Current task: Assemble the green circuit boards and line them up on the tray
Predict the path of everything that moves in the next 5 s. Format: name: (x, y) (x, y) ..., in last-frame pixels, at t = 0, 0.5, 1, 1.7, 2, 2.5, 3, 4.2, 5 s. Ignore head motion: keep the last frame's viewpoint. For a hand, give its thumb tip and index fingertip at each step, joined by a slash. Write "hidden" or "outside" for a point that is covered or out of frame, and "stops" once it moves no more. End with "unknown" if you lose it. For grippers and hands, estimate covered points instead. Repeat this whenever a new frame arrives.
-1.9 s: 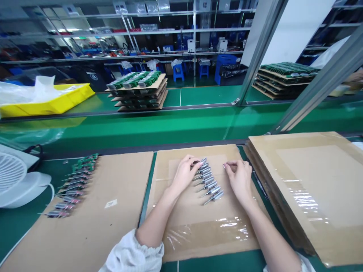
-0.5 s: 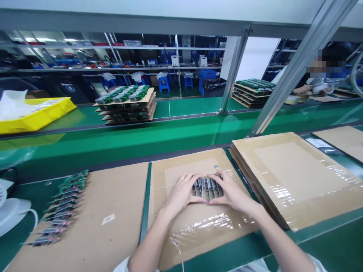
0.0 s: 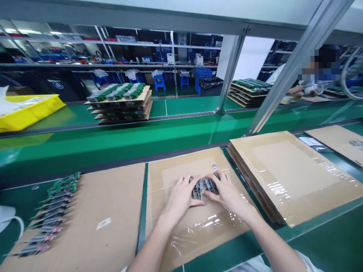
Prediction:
bunch of green circuit boards: (211, 186) (224, 169) (241, 140) (241, 139) (241, 139) (240, 141) (245, 145) stops
bunch of green circuit boards: (197, 190) (197, 187) (196, 186) (196, 186) (195, 186) (196, 187) (187, 184) (260, 142) (257, 143)
left hand: (207, 203)/(204, 178) (203, 197)/(200, 176) (201, 199)/(199, 176) (200, 198)/(199, 176) (200, 199)/(198, 176) (201, 202)/(197, 174) (179, 170)/(182, 172) (179, 170)/(177, 167) (178, 174)/(180, 169)
right hand: (205, 193)/(204, 178) (223, 169)/(222, 162) (238, 142)/(242, 140) (238, 141)/(243, 134) (237, 141)/(243, 132) (232, 143)/(239, 133) (185, 188)/(188, 178) (264, 137)/(254, 132) (249, 139)/(245, 136)

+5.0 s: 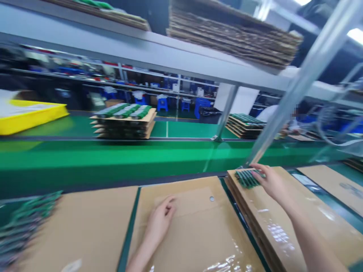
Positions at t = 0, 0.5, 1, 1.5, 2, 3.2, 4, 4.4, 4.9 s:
silver coin cell battery: (212, 199) (211, 201) (210, 203) (204, 199) (195, 205) (191, 210) hidden hidden (200, 201)
green circuit board with display: hidden outside outside (154, 219) (194, 214) (189, 212) (190, 214) (189, 214) (182, 206)
left hand: (174, 206)/(176, 199) outside/(57, 244) outside (150, 215)/(155, 208) (194, 217)/(195, 206) (191, 214)/(188, 199) (195, 218)/(184, 199) (195, 217)/(184, 199) (176, 210)/(181, 207)

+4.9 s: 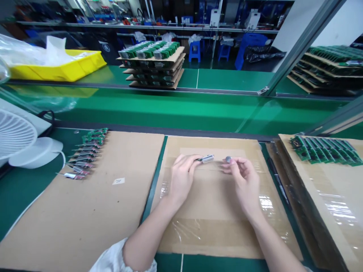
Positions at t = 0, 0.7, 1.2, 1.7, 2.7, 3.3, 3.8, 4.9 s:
silver coin cell battery: (228, 159) (225, 164) (225, 163) (224, 160) (218, 164) (217, 168) hidden (224, 162)
green circuit board with display: (72, 176) (72, 176) (71, 183) (202, 166) (206, 171) (210, 173) (211, 173) (208, 168)
left hand: (199, 161)/(204, 159) (120, 173)/(128, 161) (72, 185)/(69, 181) (208, 171)/(205, 155) (210, 171)/(212, 160) (214, 173)/(212, 156) (218, 176)/(209, 155) (206, 168)/(207, 168)
right hand: (230, 161)/(228, 161) (226, 165)/(227, 165) (227, 164)/(227, 165) (228, 161)/(225, 162) (221, 170)/(219, 167) (220, 175)/(215, 172) (220, 172)/(213, 167) (229, 163)/(225, 162)

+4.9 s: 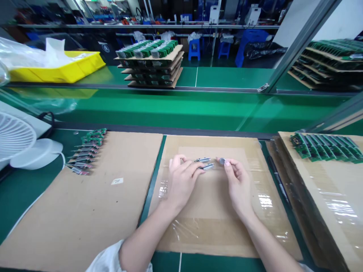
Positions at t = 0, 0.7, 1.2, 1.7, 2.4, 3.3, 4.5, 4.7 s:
silver coin cell battery: (222, 161) (219, 162) (223, 163) (226, 162) (218, 162) (210, 171) (218, 164) (219, 163)
green circuit board with display: (78, 171) (78, 171) (77, 172) (77, 172) (197, 169) (204, 175) (207, 175) (202, 163)
left hand: (204, 168)/(205, 167) (203, 169)/(206, 157) (89, 177)/(105, 162) (77, 172)/(74, 169) (202, 170)/(206, 162) (208, 176)/(206, 156) (209, 179)/(205, 156) (199, 170)/(199, 157)
right hand: (227, 162)/(223, 161) (218, 164)/(215, 164) (225, 165)/(224, 164) (229, 163)/(227, 162) (220, 168)/(219, 164) (214, 177)/(209, 173) (212, 174)/(207, 174) (223, 166)/(220, 163)

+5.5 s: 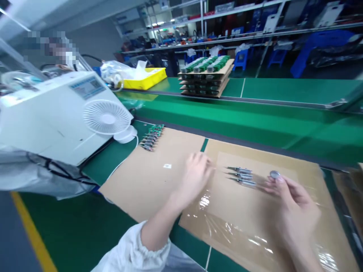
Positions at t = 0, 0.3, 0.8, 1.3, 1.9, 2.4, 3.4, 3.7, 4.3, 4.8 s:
silver coin cell battery: (275, 175) (272, 175) (274, 173) (269, 171) (255, 178) (256, 176) (257, 175) (282, 171) (276, 175) (272, 175)
green circuit board with display: (147, 147) (146, 149) (184, 147) (243, 169) (248, 179) (249, 180) (240, 167) (249, 189) stops
left hand: (206, 167)/(207, 163) (149, 150)/(151, 148) (183, 143)/(187, 142) (250, 174)/(253, 167) (254, 181)/(249, 162) (259, 186)/(247, 161) (244, 175)/(237, 160) (246, 188)/(250, 187) (206, 166)/(203, 156) (155, 143)/(152, 142)
right hand: (277, 177)/(275, 174) (276, 178)/(274, 175) (278, 177)/(275, 173) (273, 179)/(270, 173) (257, 186)/(254, 179) (259, 183)/(252, 178) (264, 179)/(260, 175) (289, 175)/(285, 172) (278, 177)/(278, 174) (275, 177)/(274, 175)

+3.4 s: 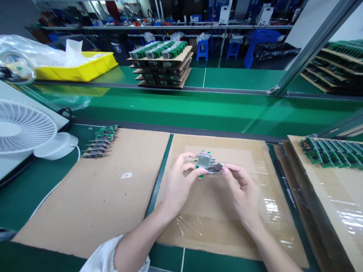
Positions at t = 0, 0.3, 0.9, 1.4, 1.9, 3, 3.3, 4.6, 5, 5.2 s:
silver coin cell battery: (220, 166) (240, 157) (235, 163) (232, 164) (228, 162) hidden hidden (237, 161) (236, 164) (235, 164)
green circuit board with display: (204, 162) (215, 181) stops
green circuit board with display: (93, 155) (93, 155) (93, 155) (94, 153) (190, 160) (213, 173) (213, 175) (217, 187) stops
left hand: (208, 170)/(201, 155) (212, 181)/(215, 179) (172, 168)/(168, 157) (101, 153)/(97, 153) (195, 161)/(201, 153) (219, 178)/(209, 154) (221, 181)/(209, 155) (209, 191)/(207, 181) (100, 157)/(99, 154) (99, 157)/(94, 154)
right hand: (226, 169)/(223, 166) (244, 160)/(242, 157) (236, 164)/(237, 161) (234, 166)/(234, 162) (230, 169)/(228, 164) (222, 173)/(215, 172) (220, 174)/(211, 172) (239, 165)/(238, 161) (236, 167)/(237, 163) (236, 167)/(237, 163)

